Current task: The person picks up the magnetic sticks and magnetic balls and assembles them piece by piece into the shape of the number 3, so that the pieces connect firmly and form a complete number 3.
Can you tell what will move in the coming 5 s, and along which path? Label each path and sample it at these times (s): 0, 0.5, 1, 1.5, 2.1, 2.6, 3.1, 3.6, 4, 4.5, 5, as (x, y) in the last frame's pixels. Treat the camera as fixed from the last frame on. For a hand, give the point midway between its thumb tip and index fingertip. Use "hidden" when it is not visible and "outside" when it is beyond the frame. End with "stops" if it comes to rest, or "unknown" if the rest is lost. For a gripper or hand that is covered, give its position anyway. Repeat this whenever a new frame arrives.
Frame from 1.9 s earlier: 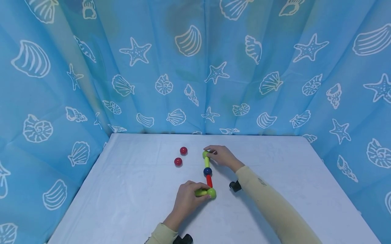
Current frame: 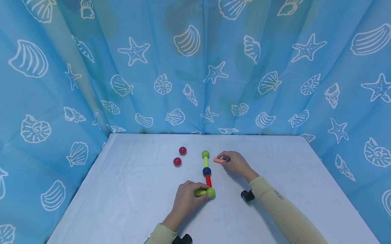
peach magnetic stick: (219, 161) (219, 159) (215, 154) (206, 150) (197, 151) (196, 154) stops
left hand: (212, 189) (212, 189) (212, 189) (212, 189) (212, 189) (212, 188) (212, 189) (212, 189) (212, 188) (193, 164) (186, 148)
right hand: (221, 159) (221, 158) (218, 153) (208, 149) (200, 150) (200, 152) (200, 152) (207, 151) stops

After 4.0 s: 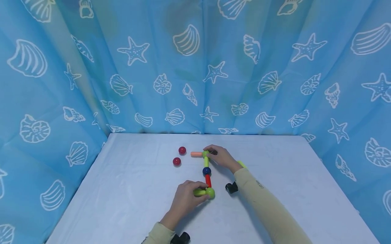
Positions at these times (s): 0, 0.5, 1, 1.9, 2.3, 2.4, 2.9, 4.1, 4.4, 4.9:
lime green magnetic stick: (243, 165) (243, 165) (243, 165) (243, 165) (243, 165) (243, 165) (243, 165) (241, 164) (241, 164) (232, 166)
left hand: (212, 188) (193, 164) (186, 148) (188, 148) (190, 150) stops
right hand: (207, 151) (208, 151) (208, 151) (208, 152) (208, 151) (208, 151) (208, 151) (233, 157) (240, 162) (234, 165)

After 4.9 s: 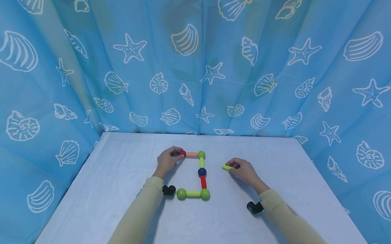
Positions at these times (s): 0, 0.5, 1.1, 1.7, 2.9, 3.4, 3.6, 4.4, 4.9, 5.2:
lime green magnetic stick: (228, 167) (219, 169) (219, 169) (202, 164) (192, 172) stops
left hand: (186, 152) (186, 152) (186, 152) (186, 152) (186, 152) (186, 152) (186, 152) (186, 151) (178, 153) (177, 158)
right hand: (230, 166) (221, 168) (222, 167) (205, 163) (197, 170) (203, 169) stops

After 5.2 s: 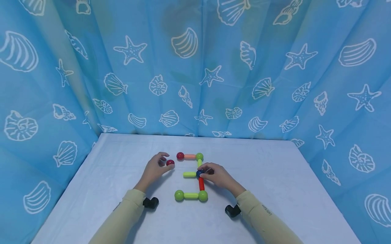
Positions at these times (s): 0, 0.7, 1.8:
red magnetic ball: (170, 163) (172, 167) (180, 175)
left hand: (175, 159) (177, 164) (184, 171)

